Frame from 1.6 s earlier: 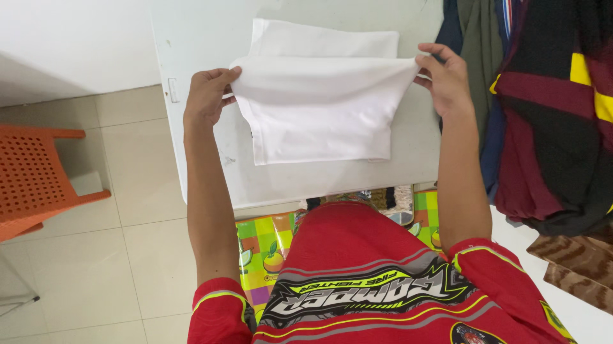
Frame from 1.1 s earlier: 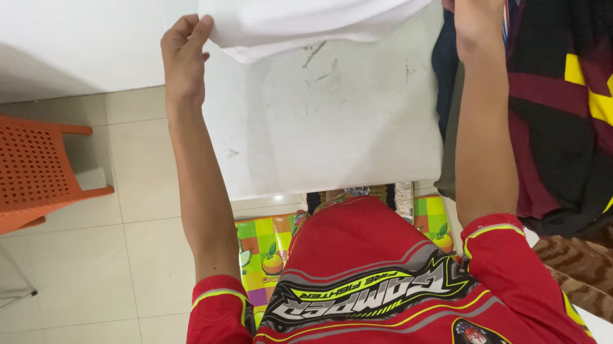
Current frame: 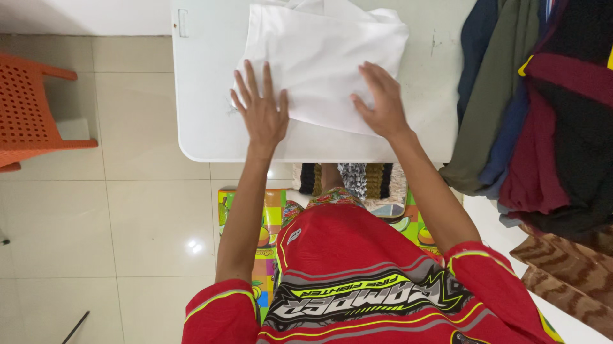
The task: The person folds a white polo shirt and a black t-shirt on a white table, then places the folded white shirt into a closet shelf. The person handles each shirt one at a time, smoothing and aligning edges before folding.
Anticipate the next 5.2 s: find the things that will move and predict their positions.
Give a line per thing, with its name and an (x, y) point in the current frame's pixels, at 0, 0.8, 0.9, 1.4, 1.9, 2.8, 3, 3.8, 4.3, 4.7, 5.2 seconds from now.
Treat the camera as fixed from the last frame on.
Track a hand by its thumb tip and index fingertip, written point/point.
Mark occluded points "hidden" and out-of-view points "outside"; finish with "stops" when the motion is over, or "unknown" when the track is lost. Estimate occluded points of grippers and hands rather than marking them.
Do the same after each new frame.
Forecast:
white polo shirt: (323, 65) (276, 61) (276, 62) (275, 60) (275, 60) (278, 62) (279, 63) (278, 66) (276, 64) (277, 73) (280, 79)
left hand: (280, 92)/(260, 66) (327, 86)/(310, 78) (323, 84)/(314, 79) (294, 75)/(291, 76) (298, 79)/(291, 75) (341, 137)/(337, 113) (336, 131)/(335, 111) (339, 137)/(340, 121) (317, 116)/(307, 105) (299, 132)/(274, 108) (294, 141)/(280, 114)
right hand: (355, 99)/(364, 71) (354, 82)/(359, 68) (356, 74)/(363, 61) (320, 72)/(317, 61) (289, 77)/(281, 59) (331, 19)/(341, 5) (328, 37)/(336, 26) (327, 31)/(331, 21) (314, 46)/(319, 18) (300, 96)/(308, 56) (330, 139)/(340, 122)

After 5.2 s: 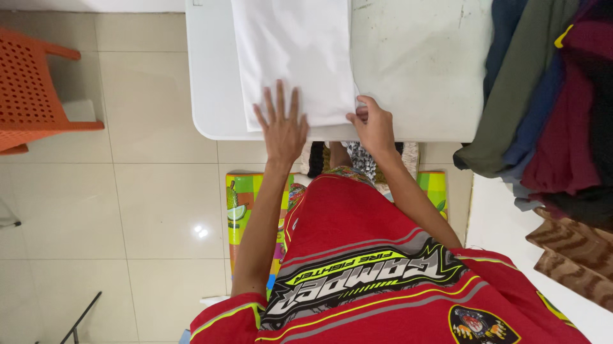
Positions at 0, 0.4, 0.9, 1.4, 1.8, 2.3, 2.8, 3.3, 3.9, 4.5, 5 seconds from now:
white polo shirt: (297, 50) (298, 52) (297, 52) (300, 49) (298, 46) (300, 46) (301, 41) (301, 37) (303, 40) (303, 48) (313, 72)
left hand: (311, 117)/(296, 88) (358, 119)/(355, 89) (356, 116)/(355, 89) (314, 109)/(299, 82) (297, 86)/(280, 60) (272, 5)/outside (279, 4)/outside (291, 4)/outside (359, 63)/(348, 27) (293, 146)/(274, 96) (272, 154)/(283, 136)
right hand: (348, 115)/(359, 97) (360, 100)/(366, 95) (362, 92)/(359, 84) (362, 107)/(363, 95) (365, 48)/(369, 37) outside outside outside (365, 21)/(373, 4) (337, 143)/(343, 88) (368, 147)/(352, 127)

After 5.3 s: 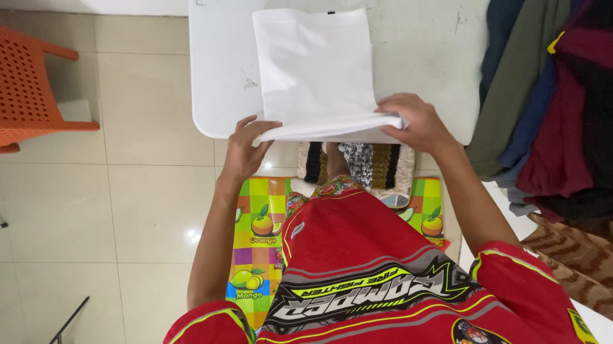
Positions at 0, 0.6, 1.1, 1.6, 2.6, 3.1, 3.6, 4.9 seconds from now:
white polo shirt: (318, 84) (315, 41) (314, 42) (311, 44) (298, 12) (299, 13) (301, 15) (304, 20)
left hand: (273, 138)/(276, 123) (256, 1)/(251, 11) (263, 24)/(242, 16) (374, 79)/(363, 43) (305, 31)/(304, 30) (326, 46)/(326, 35) (315, 74)/(318, 46) (320, 82)/(326, 63)
right hand: (382, 127)/(380, 109) outside (359, 13)/outside (361, 1)/outside (332, 64)/(335, 49) (334, 74)/(330, 61) (333, 59)/(334, 49) (339, 73)/(340, 54)

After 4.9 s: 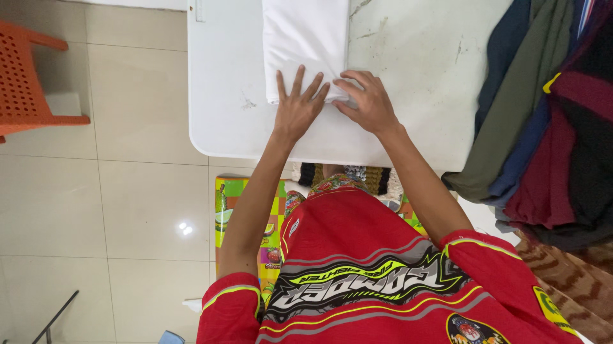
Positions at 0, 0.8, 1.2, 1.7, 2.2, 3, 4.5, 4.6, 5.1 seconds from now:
white polo shirt: (306, 46) (310, 49) (313, 48) (313, 42) (315, 42) (380, 51) (388, 60) stops
left hand: (319, 104)/(326, 86) (344, 94)/(323, 50) (350, 105)/(329, 54) (350, 107)/(331, 61) (355, 111)/(334, 63) (334, 106)/(329, 82) (340, 81)/(333, 69) (340, 72)/(333, 69) (336, 73)/(330, 67)
right hand: (339, 101)/(340, 84) (346, 66)/(352, 58) (350, 54)/(356, 47) (301, 44)/(295, 5) (277, 30)/outside (402, 14)/outside (372, 78)/(370, 67) (371, 81)/(367, 70) (348, 110)/(349, 86)

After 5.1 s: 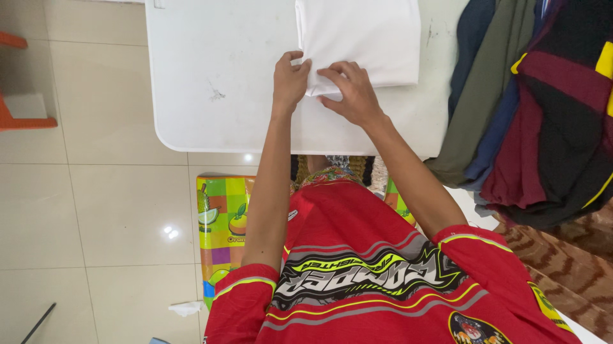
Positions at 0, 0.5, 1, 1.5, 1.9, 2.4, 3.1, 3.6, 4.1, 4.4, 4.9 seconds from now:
white polo shirt: (360, 43) (359, 44) (361, 43) (360, 43) (359, 44) (359, 45) (361, 44) (369, 52) (357, 85) (323, 95) (310, 85)
left hand: (308, 61)/(302, 56) (315, 88)/(295, 65) (304, 77)/(300, 69) (309, 61)/(301, 66) (302, 69)/(291, 51) (308, 81)/(323, 48) (336, 29)/outside (328, 66)/(330, 33) (305, 98)/(282, 68) (284, 117)/(254, 101) (292, 93)/(279, 64)
right hand: (321, 99)/(321, 73) (319, 83)/(317, 72) (329, 85)/(324, 77) (318, 92)/(309, 81) (326, 72)/(332, 44) (363, 74)/(382, 42) (378, 30)/outside (390, 48)/(417, 21) (366, 112)/(406, 111) (315, 144)/(321, 148) (316, 97)/(329, 63)

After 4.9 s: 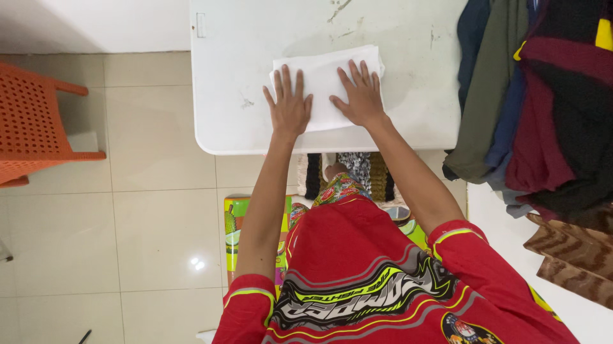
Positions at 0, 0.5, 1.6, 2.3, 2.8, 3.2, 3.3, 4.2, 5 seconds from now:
white polo shirt: (327, 89) (328, 92) (330, 94) (329, 95) (328, 94) (329, 98) (329, 95) (329, 99) (323, 115)
left hand: (311, 97)/(298, 73) (292, 90)/(277, 88) (305, 140)/(285, 131) (296, 146)/(302, 139) (284, 113)/(282, 111) (302, 132)/(281, 120) (304, 126)/(291, 102) (305, 104)/(279, 104) (274, 113)/(286, 110)
right hand: (333, 99)/(342, 69) (353, 82)/(378, 52) (279, 93)/(279, 82) (295, 126)/(295, 109) (296, 140)/(296, 112) (327, 116)/(334, 87) (341, 106)/(354, 76) (359, 95)/(380, 81) (372, 110)/(357, 99)

